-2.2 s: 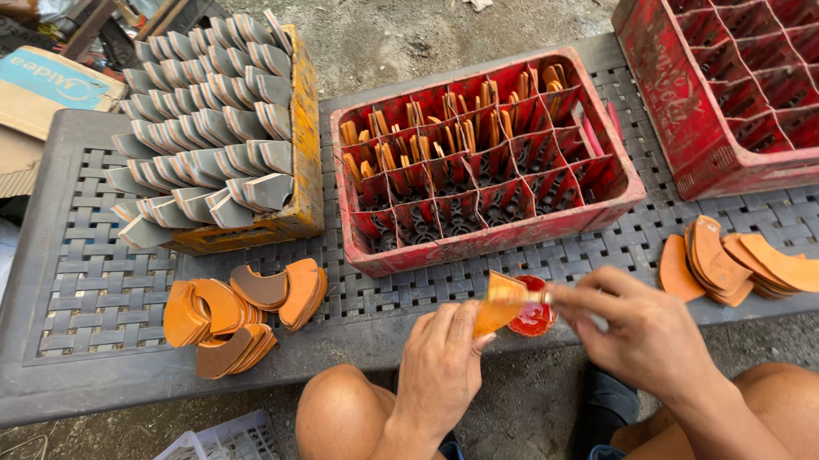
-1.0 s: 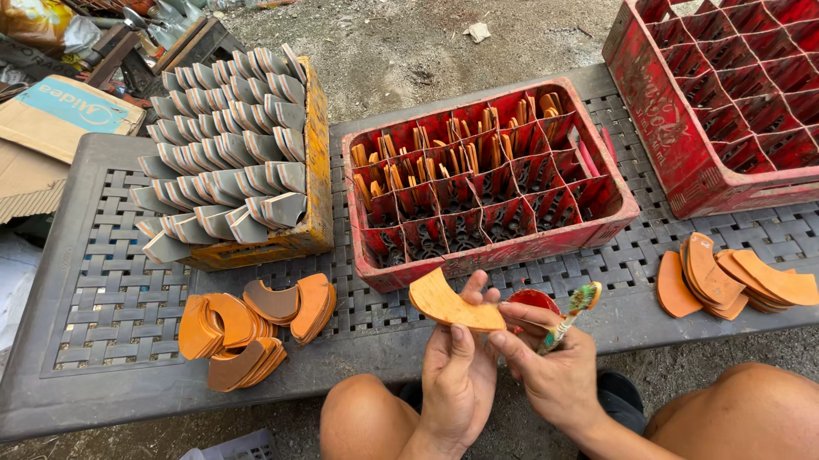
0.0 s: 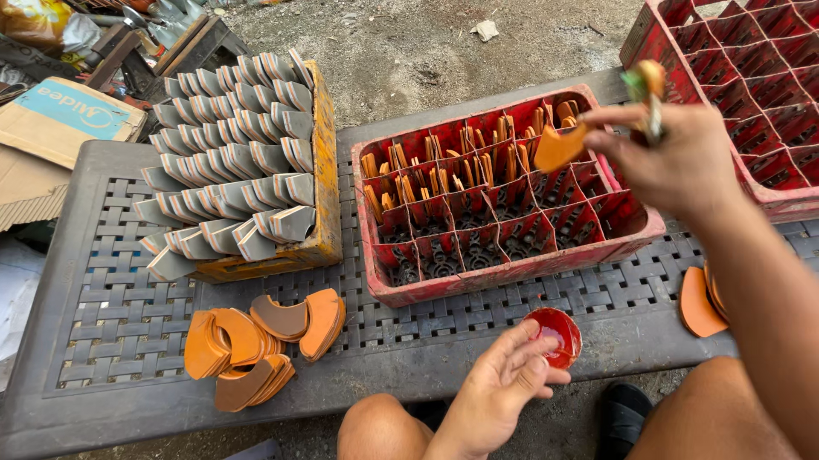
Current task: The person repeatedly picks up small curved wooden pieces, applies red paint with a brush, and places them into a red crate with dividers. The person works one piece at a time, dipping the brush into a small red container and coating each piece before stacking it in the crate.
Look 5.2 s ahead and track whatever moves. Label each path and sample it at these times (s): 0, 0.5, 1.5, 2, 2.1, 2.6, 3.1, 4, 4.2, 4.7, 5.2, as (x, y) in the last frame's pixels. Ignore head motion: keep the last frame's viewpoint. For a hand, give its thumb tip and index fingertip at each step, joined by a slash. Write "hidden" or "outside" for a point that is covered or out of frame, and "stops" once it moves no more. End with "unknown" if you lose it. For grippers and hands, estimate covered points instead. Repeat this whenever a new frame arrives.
green and white toothbrush: (651, 105) (531, 119) (593, 79) (816, 213) (799, 245) (798, 255) (625, 305) (591, 289) (608, 296) (640, 283) (617, 291)
curved orange pieces held as a thin stack: (807, 290) (807, 290) (807, 290) (807, 290) (807, 290) outside (599, 348) (557, 327) (568, 335) (563, 338) (577, 332)
left hand: (538, 355)/(532, 325) (551, 366)/(559, 354) (557, 377)/(561, 364) (580, 415)/(583, 394) (582, 418)/(584, 393) (571, 408)/(573, 385) (578, 365)/(585, 344) (556, 373)/(533, 345) (563, 386)/(540, 355) (519, 346)/(518, 339) (562, 370)/(547, 344)
right hand: (597, 141)/(592, 124) (545, 147)/(553, 143) (582, 117)/(595, 76) (778, 258)/(798, 252) (789, 285)/(806, 272) (796, 291)/(817, 273) (584, 336)/(588, 319) (553, 322)/(542, 268) (571, 336)/(548, 277) (603, 292)/(570, 296) (572, 311)/(555, 274)

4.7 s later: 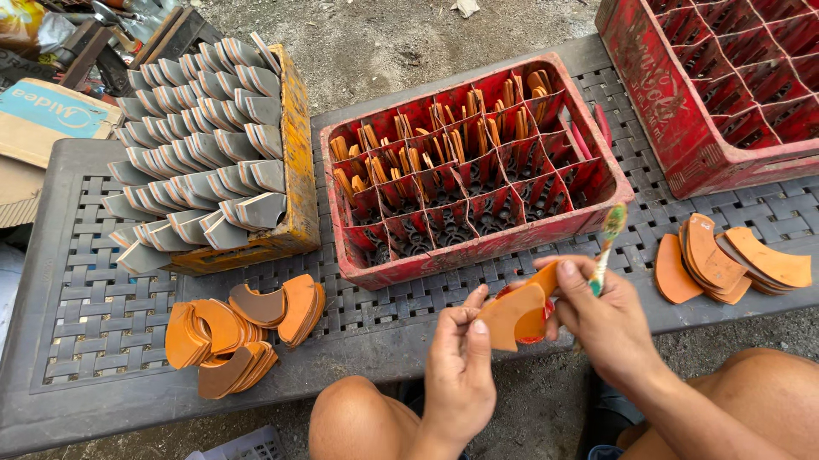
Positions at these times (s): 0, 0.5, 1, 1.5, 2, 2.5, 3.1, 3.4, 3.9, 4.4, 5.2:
green and white toothbrush: (604, 256) (580, 265) (582, 272) (580, 281) (544, 310) (529, 321) (565, 320) (560, 347) (617, 420) (566, 309) (547, 287)
curved orange pieces held as a thin stack: (516, 310) (527, 304) (532, 313) (531, 317) (489, 361) (487, 364) (486, 372) (488, 358) (470, 363) (480, 318) (486, 322)
left hand: (481, 323)/(482, 316) (522, 344)/(506, 319) (545, 374)/(526, 326) (539, 365)/(523, 327) (481, 403)/(481, 371) (477, 400)/(478, 374) (476, 410)/(478, 379) (480, 392)/(479, 364) (457, 396)/(461, 368) (456, 343)/(473, 306) (464, 351)/(475, 316)
right hand: (568, 266)/(537, 272) (534, 286)/(522, 251) (535, 305)/(520, 264) (545, 309)/(541, 251) (576, 339)/(566, 312) (560, 347)/(551, 329) (594, 351)/(584, 320) (576, 364)/(566, 340) (660, 407)/(637, 404) (609, 337)/(595, 301) (559, 307)/(556, 287)

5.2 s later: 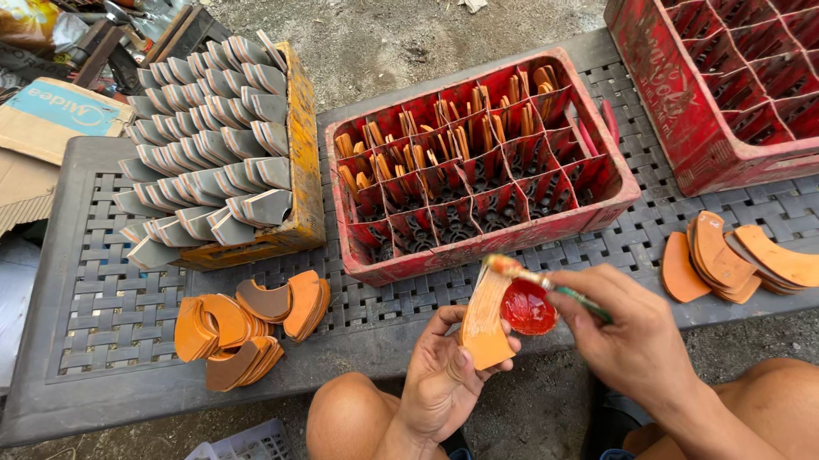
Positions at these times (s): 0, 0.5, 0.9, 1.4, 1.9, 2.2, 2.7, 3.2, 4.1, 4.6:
green and white toothbrush: (548, 284) (538, 321) (607, 251) (540, 306) (556, 306) (578, 266) (569, 300) (535, 340) (610, 280) (586, 334)
curved orange pieces held as a thin stack: (485, 317) (481, 316) (485, 322) (492, 305) (491, 308) (502, 319) (503, 322) (490, 310) (502, 324) (513, 326)
left hand: (464, 347)/(476, 312) (463, 354)/(473, 307) (471, 364)/(478, 312) (498, 339)/(466, 301) (498, 343)/(464, 309) (496, 356)/(476, 314) (490, 357)/(483, 314) (495, 350)/(455, 309) (498, 362)/(475, 311) (485, 350)/(441, 273)
right hand: (559, 304)/(556, 283) (549, 330)/(543, 310) (608, 270)/(615, 249) (559, 333)/(553, 309) (578, 321)/(574, 302) (588, 287)/(591, 270) (592, 309)/(589, 290) (555, 353)/(545, 333) (601, 314)/(604, 255) (559, 363)/(538, 304)

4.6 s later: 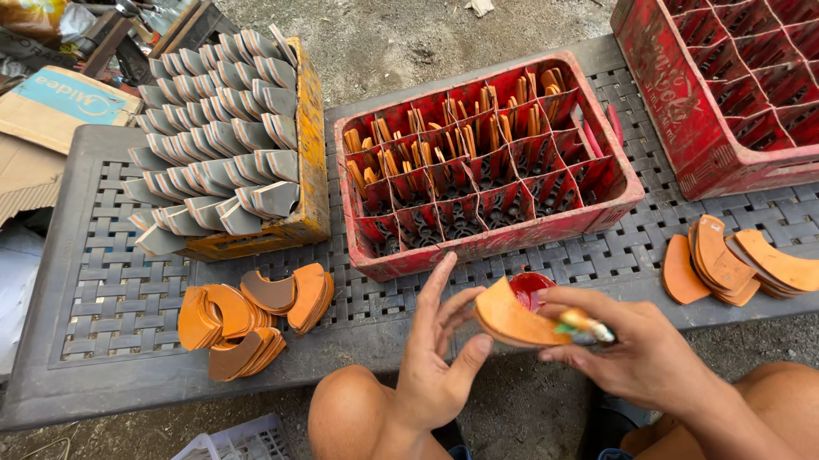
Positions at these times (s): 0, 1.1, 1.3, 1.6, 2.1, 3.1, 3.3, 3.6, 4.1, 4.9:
green and white toothbrush: (589, 328) (545, 320) (558, 311) (606, 299) (572, 356) (537, 339) (549, 302) (553, 301) (527, 344) (563, 309)
curved orange pieces held as a thin stack: (517, 319) (510, 323) (511, 327) (505, 329) (492, 322) (496, 350) (492, 344) (489, 343) (496, 352) (499, 309)
left hand: (489, 342)/(446, 266) (527, 351)/(525, 331) (527, 354)/(523, 343) (523, 350)/(523, 341) (504, 331)/(511, 327) (487, 375)/(525, 367) (484, 366)/(519, 359) (482, 367)/(517, 355) (487, 375)/(521, 373) (499, 334)/(483, 308)
right hand: (561, 357)/(542, 299) (576, 330)/(567, 316) (576, 323)/(570, 307) (618, 319)/(623, 285) (595, 364)/(581, 357) (576, 351)/(544, 317) (580, 337)/(556, 303) (585, 339)/(563, 306) (574, 364)/(540, 332) (604, 344)/(588, 313)

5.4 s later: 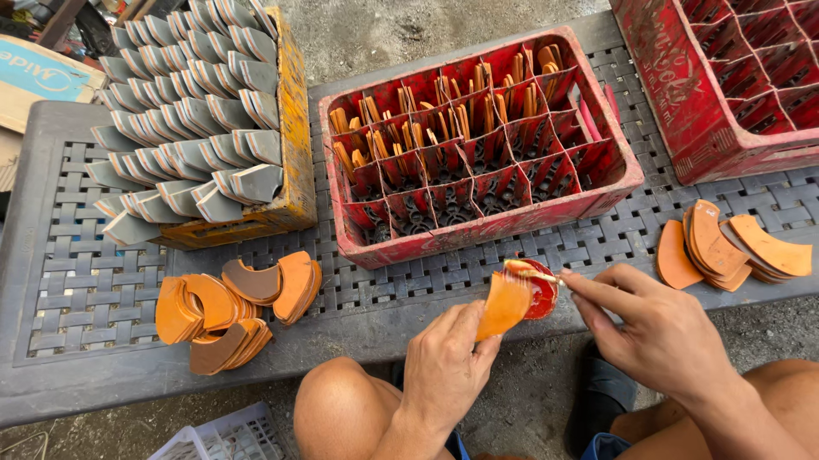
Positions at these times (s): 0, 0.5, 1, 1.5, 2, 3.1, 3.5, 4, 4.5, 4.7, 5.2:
green and white toothbrush: (553, 279) (540, 323) (545, 288) (544, 294) (523, 327) (618, 249) (562, 305) (589, 307) (656, 180) (600, 14) (517, 18)
curved orange pieces held as a thin stack: (504, 305) (506, 314) (500, 311) (487, 308) (488, 309) (495, 322) (461, 299) (458, 310) (500, 215) (532, 96) (515, 93)
left hand: (495, 339)/(481, 301) (493, 346)/(484, 307) (491, 344)/(480, 308) (489, 336)/(470, 307) (491, 338)/(473, 306) (501, 347)/(480, 315) (466, 324)/(485, 298) (466, 334)/(486, 301) (498, 366)/(492, 285) (534, 371)/(540, 326) (527, 357)/(533, 341)
right hand: (588, 308)/(571, 274) (579, 348)/(544, 316) (573, 313)/(562, 280) (568, 323)/(553, 288) (558, 348)/(534, 315) (623, 276)/(639, 247) (506, 365)/(526, 305) (512, 335)/(514, 291) (550, 215)/(546, 188) (563, 86)/(562, 69) (527, 68)/(525, 57)

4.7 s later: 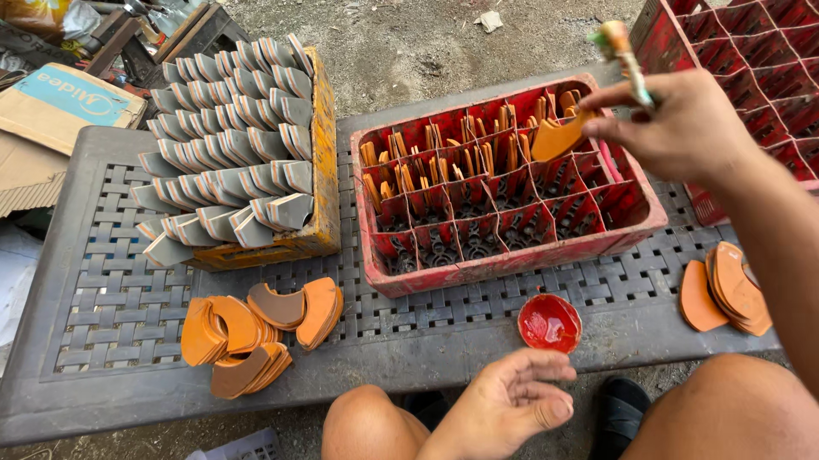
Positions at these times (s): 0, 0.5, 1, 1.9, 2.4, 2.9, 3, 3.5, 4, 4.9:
green and white toothbrush: (630, 66) (545, 63) (526, 80) (532, 142) (533, 135) (540, 133) (545, 128) (535, 129) (539, 134) (545, 126)
curved orange pieces held as a thin stack: (561, 138) (540, 132) (541, 137) hidden hidden hidden hidden hidden hidden hidden
left hand: (565, 409)/(567, 362) (557, 394)/(558, 376) (559, 390)/(558, 375) (559, 390)/(555, 377) (561, 397)/(554, 377) (564, 399)/(555, 377) (563, 402)/(556, 377) (566, 402)/(555, 378) (561, 408)/(552, 377) (559, 414)/(552, 385)
right hand: (592, 131)/(591, 114) (553, 110)/(551, 99) (544, 120)/(545, 107) (547, 152)/(546, 144) (547, 149)/(537, 140) (549, 152)/(545, 142) (551, 148)/(549, 138) (547, 151)/(543, 139) (548, 151)/(543, 141) (550, 151)/(552, 138)

